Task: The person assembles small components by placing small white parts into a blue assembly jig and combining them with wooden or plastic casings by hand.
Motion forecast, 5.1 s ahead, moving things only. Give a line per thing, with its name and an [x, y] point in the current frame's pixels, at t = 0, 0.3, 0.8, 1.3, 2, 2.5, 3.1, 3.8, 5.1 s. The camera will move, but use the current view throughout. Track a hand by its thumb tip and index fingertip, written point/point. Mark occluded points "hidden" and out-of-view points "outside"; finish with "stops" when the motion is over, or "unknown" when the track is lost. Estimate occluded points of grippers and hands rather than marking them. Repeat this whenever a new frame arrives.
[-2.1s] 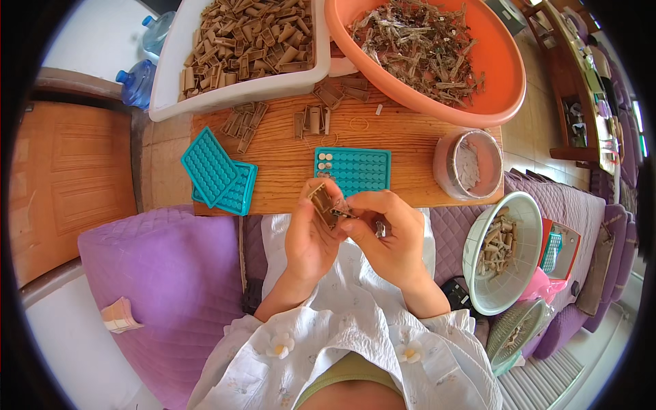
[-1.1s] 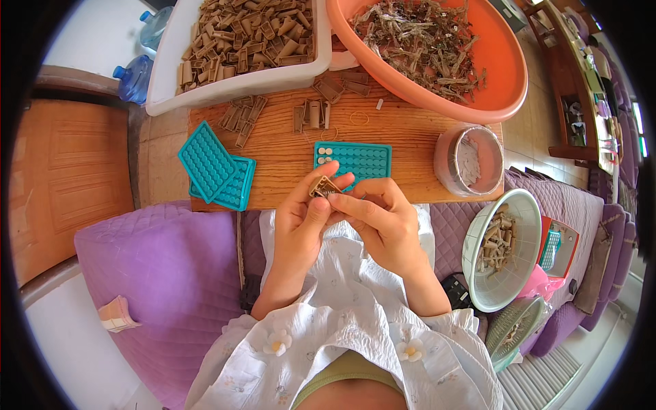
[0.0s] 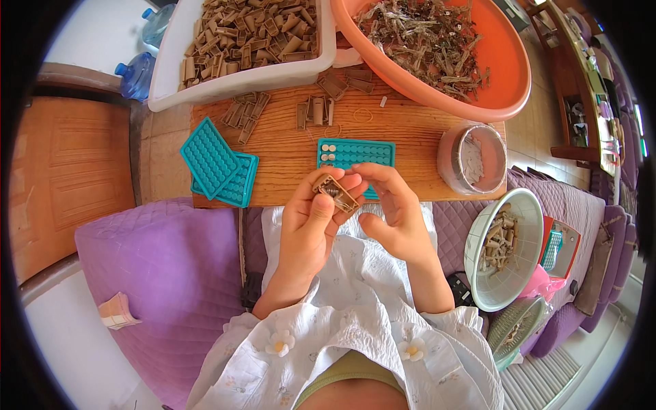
brown plastic casing half: [335, 194] [342, 193] [339, 191] [293, 172] [314, 181] [309, 180] [313, 184] [301, 182] [321, 202]
small circuit module with clear strip: [332, 191] [346, 196] [338, 187] [290, 168] [312, 175] [308, 173] [313, 177] [300, 175] [325, 202]
silver button cell: hidden hidden hidden hidden [332, 164] [309, 174] [311, 176] hidden hidden
silver button cell: hidden hidden hidden hidden hidden hidden [318, 175] [301, 174] hidden
left hand: [320, 193]/[336, 170] [346, 203]/[349, 177] [333, 192]/[342, 168] [286, 166]/[289, 145] [312, 176]/[315, 158] [310, 173]/[317, 160] [314, 180]/[320, 161] [300, 174]/[308, 164] [326, 207]/[328, 197]
right hand: [363, 210]/[356, 172] [351, 197]/[352, 164] [350, 191]/[340, 169] [355, 156]/[353, 138] [340, 165]/[342, 150] [340, 157]/[337, 145] [331, 177]/[328, 172] [333, 149]/[328, 140] [336, 202]/[329, 178]

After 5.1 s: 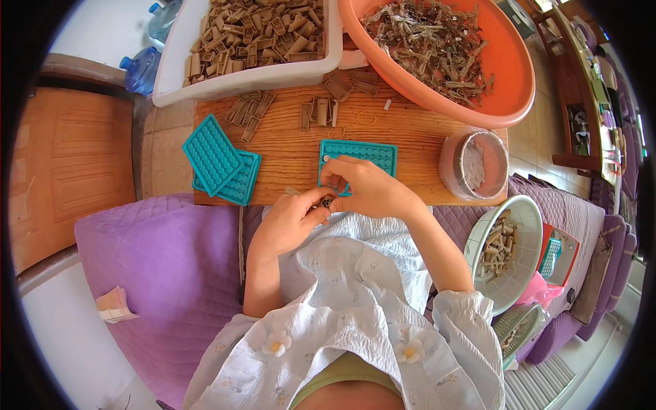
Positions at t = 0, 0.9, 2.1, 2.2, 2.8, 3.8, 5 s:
brown plastic casing half: [322, 203] [320, 197] [323, 175] [321, 176] [340, 192] [343, 199] [357, 195]
brown plastic casing half: hidden hidden [340, 196] [340, 196] [353, 194] [344, 192] [363, 192]
small circuit module with clear strip: [326, 203] [321, 188] [322, 172] [320, 173] hidden hidden hidden
left hand: [326, 208]/[329, 198] [324, 187]/[334, 183] [315, 179]/[320, 152] [315, 180]/[318, 153] [347, 208]/[342, 170] [350, 213]/[356, 182] [348, 188]/[367, 176]
right hand: [337, 203]/[331, 180] [342, 92]/[342, 81] [352, 203]/[352, 185] [351, 206]/[350, 188] [354, 208]/[362, 190] [331, 215]/[337, 203] [420, 196]/[418, 183]

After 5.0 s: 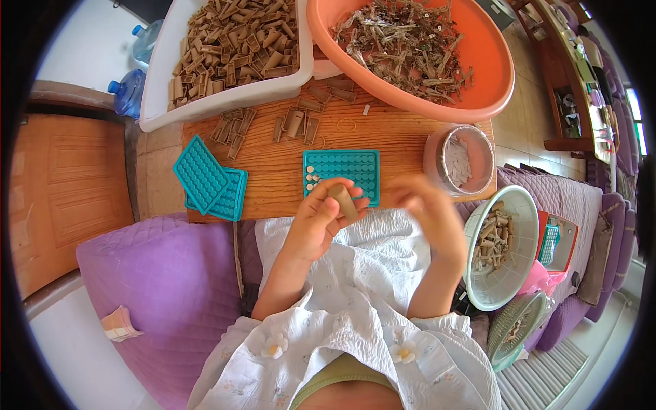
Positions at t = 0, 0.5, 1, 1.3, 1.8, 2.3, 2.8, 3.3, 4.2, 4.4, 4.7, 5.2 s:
brown plastic casing half: [340, 203] [329, 198] [328, 199] [327, 200] [335, 203] [346, 222] [348, 224] [351, 228] [457, 239] hidden hidden hidden
brown plastic casing half: [345, 200] [333, 196] [332, 198] [331, 199] [339, 202] [350, 220] [351, 224] [354, 228] [458, 237] hidden hidden hidden
small white plastic tab: hidden hidden hidden hidden [415, 165] [346, 211] hidden hidden hidden hidden hidden hidden
left hand: [330, 197]/[349, 184] [312, 185]/[339, 181] [311, 186]/[336, 180] [310, 186]/[335, 181] [312, 189]/[339, 184] [324, 208]/[351, 196] [334, 210]/[358, 202] [342, 212]/[361, 208] [324, 158]/[321, 145] [254, 127]/[245, 120] [252, 124]/[241, 116] [249, 129]/[243, 117]
right hand: [403, 199]/[401, 185] [461, 163]/[457, 158] [463, 161]/[461, 154] [462, 153]/[461, 146] [428, 167]/[421, 155] [362, 209]/[363, 205] [363, 213]/[362, 208] [369, 216]/[367, 210] [464, 247]/[465, 235] [489, 242]/[493, 232] [491, 176]/[494, 164] [438, 66]/[434, 55]

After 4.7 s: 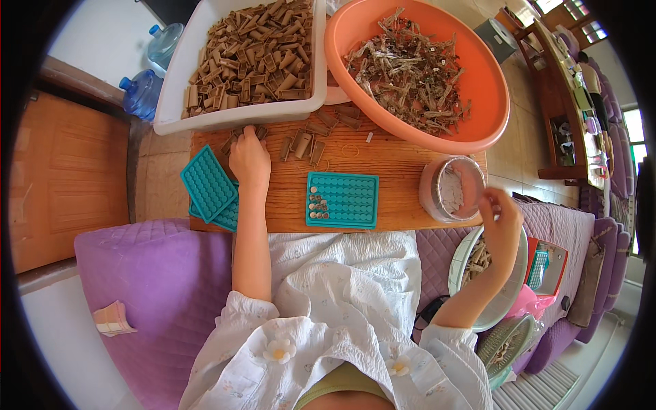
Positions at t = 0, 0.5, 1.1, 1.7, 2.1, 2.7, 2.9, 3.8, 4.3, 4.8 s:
brown plastic casing half: hidden [255, 140] [285, 169] [299, 188] [307, 207] [320, 222] [318, 217] [332, 216] [334, 216] [342, 225]
small circuit module with clear strip: hidden hidden hidden [474, 34] [401, 143] [343, 217] [345, 214] [339, 213] [340, 219] [360, 221]
left hand: [260, 141]/[251, 132] [257, 146]/[253, 134] [292, 179]/[282, 156] [307, 199]/[299, 175] [321, 222]/[316, 194] [339, 225]/[336, 211] [321, 220]/[331, 199] [328, 219]/[330, 190] [344, 230]/[337, 200] [345, 235]/[341, 204]
right hand: [482, 203]/[485, 192] [439, 98]/[436, 87] [437, 105]/[429, 92] [480, 33]/[465, 22] [406, 152]/[399, 127] [349, 230]/[354, 213] [346, 224]/[354, 209] [345, 223]/[353, 218] [345, 227]/[353, 220] [358, 230]/[368, 226]

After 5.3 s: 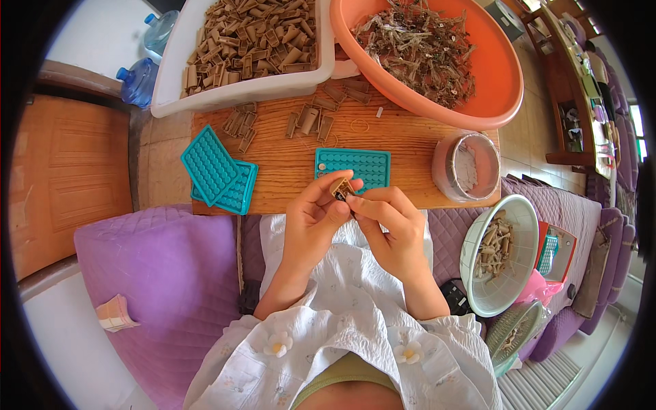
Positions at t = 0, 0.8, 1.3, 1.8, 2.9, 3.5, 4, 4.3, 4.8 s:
brown plastic casing half: [341, 190] [331, 182] [343, 187] [336, 199] [309, 187] [302, 189] [312, 190] [317, 187] [295, 188]
small circuit module with clear strip: [343, 194] [326, 177] [347, 190] [334, 190] [307, 181] [301, 182] [312, 183] [317, 184] [294, 181]
silver button cell: hidden hidden hidden hidden [326, 179] [303, 187] [312, 185] hidden hidden
silver button cell: hidden hidden hidden hidden hidden hidden [335, 185] [321, 185] [296, 183]
left hand: [346, 203]/[348, 174] [311, 181]/[327, 162] [345, 194]/[349, 174] [333, 195]/[341, 178] [310, 187]/[311, 168] [303, 187]/[309, 172] [314, 188]/[317, 171] [320, 193]/[323, 175] [294, 183]/[302, 170]
right hand: [358, 212]/[356, 204] [363, 199]/[358, 165] [353, 197]/[352, 159] [346, 186]/[341, 174] [333, 182]/[336, 165] [341, 187]/[339, 173] [341, 186]/[342, 178] [330, 190]/[327, 184] [328, 168]/[323, 158]

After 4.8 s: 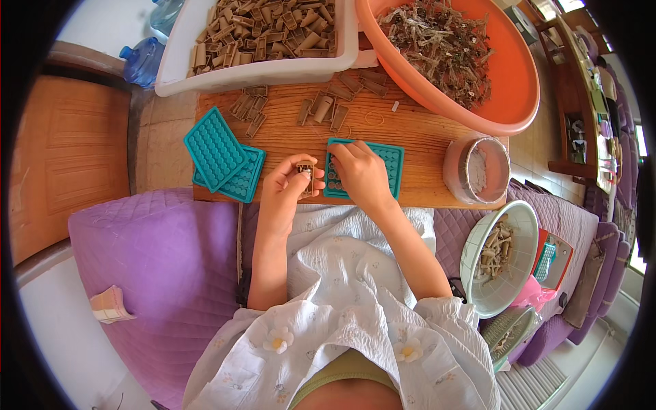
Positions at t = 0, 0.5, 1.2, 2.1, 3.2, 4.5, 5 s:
brown plastic casing half: [305, 177] [325, 173] [333, 187] [329, 188] [346, 177] [358, 190] [352, 183]
small circuit module with clear strip: [305, 170] [325, 171] [333, 187] [329, 179] [347, 178] hidden hidden
brown plastic casing half: [338, 118] [338, 118] [338, 118] [338, 116] [365, 180] [360, 180] [358, 179]
left hand: [305, 172]/[313, 160] [328, 177]/[332, 160] [332, 196]/[342, 181] [328, 181]/[335, 166] [342, 186]/[340, 155] [370, 194]/[366, 167] [351, 180]/[360, 166]
right hand: [339, 159]/[336, 148] [341, 173]/[344, 168] [345, 171]/[338, 148] [335, 127]/[344, 124] [372, 191]/[371, 174] [348, 197]/[357, 183] [370, 204]/[372, 195]

